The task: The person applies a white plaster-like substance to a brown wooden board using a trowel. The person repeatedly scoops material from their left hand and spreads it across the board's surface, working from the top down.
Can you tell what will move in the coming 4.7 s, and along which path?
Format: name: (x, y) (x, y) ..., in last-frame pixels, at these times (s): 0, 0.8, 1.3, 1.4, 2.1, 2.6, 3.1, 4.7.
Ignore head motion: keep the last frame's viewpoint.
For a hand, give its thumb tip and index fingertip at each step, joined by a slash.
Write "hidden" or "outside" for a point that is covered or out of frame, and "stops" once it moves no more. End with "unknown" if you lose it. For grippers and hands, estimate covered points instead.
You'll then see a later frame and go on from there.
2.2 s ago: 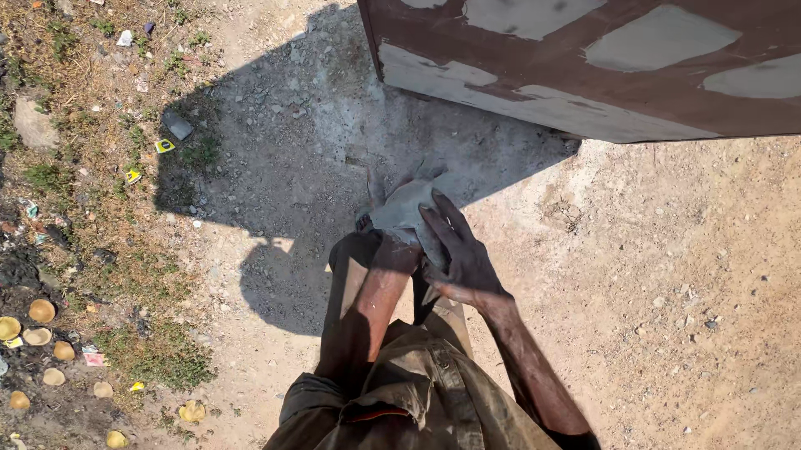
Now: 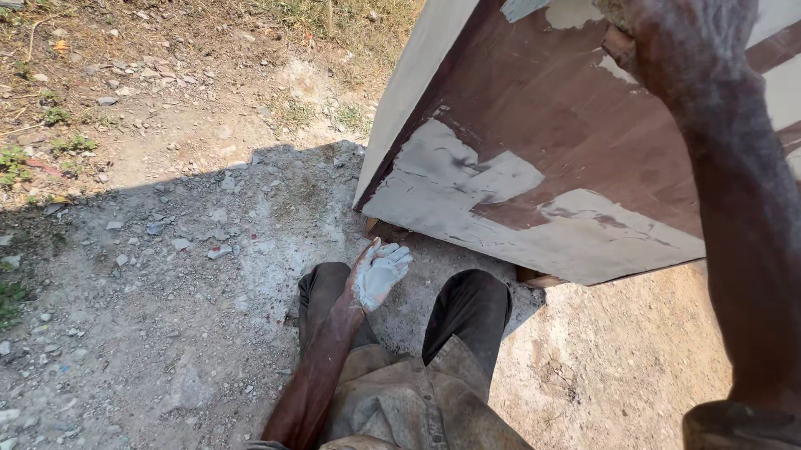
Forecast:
wide plaster-coated trowel: (601, 8) (555, 81) (548, 63) (547, 58) (404, 266) (527, 131) (558, 55) (599, 106)
left hand: (377, 233)/(402, 237) (363, 233)/(393, 236) (353, 233)/(383, 234) (356, 228)/(384, 230) (355, 194)/(398, 182) (336, 182)/(383, 171) (327, 219)/(362, 217) (349, 248)/(373, 252)
right hand: (604, 46)/outside (530, 111)/(579, 68) unknown

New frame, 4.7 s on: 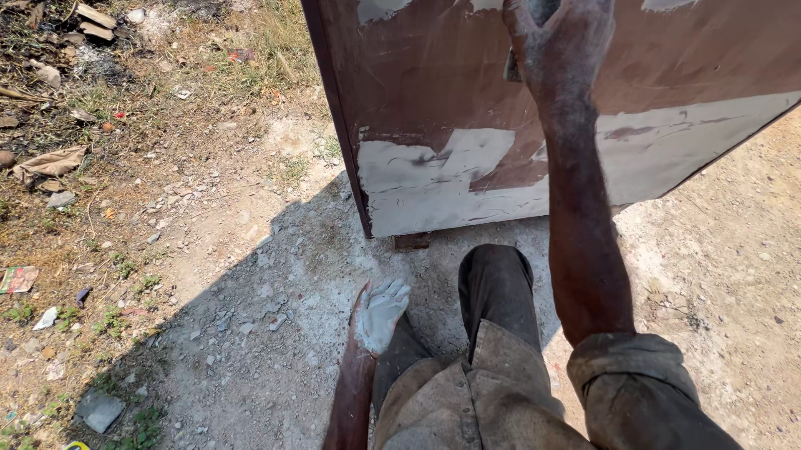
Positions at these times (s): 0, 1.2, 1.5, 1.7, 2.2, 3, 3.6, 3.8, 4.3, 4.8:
wide plaster-coated trowel: (536, 15) (533, 154) outside outside outside (480, 235) outside (560, 10) (576, 194) (471, 249)
left hand: (367, 276)/(393, 268) (353, 167)/(407, 132) (371, 212)/(411, 187) (376, 219)/(414, 200) (381, 202)/(417, 180) (336, 211)/(389, 164) (375, 218)/(411, 194) (369, 225)/(405, 203) (393, 200)/(451, 181) (338, 224)/(388, 181)
right hand: (506, 20)/outside (538, 206)/(536, 139) (571, 26)/outside (560, 12)/outside (628, 74)/outside (493, 268)/(477, 214) (518, 44)/outside (585, 74)/outside (619, 217)/(563, 195) (486, 290)/(468, 239)

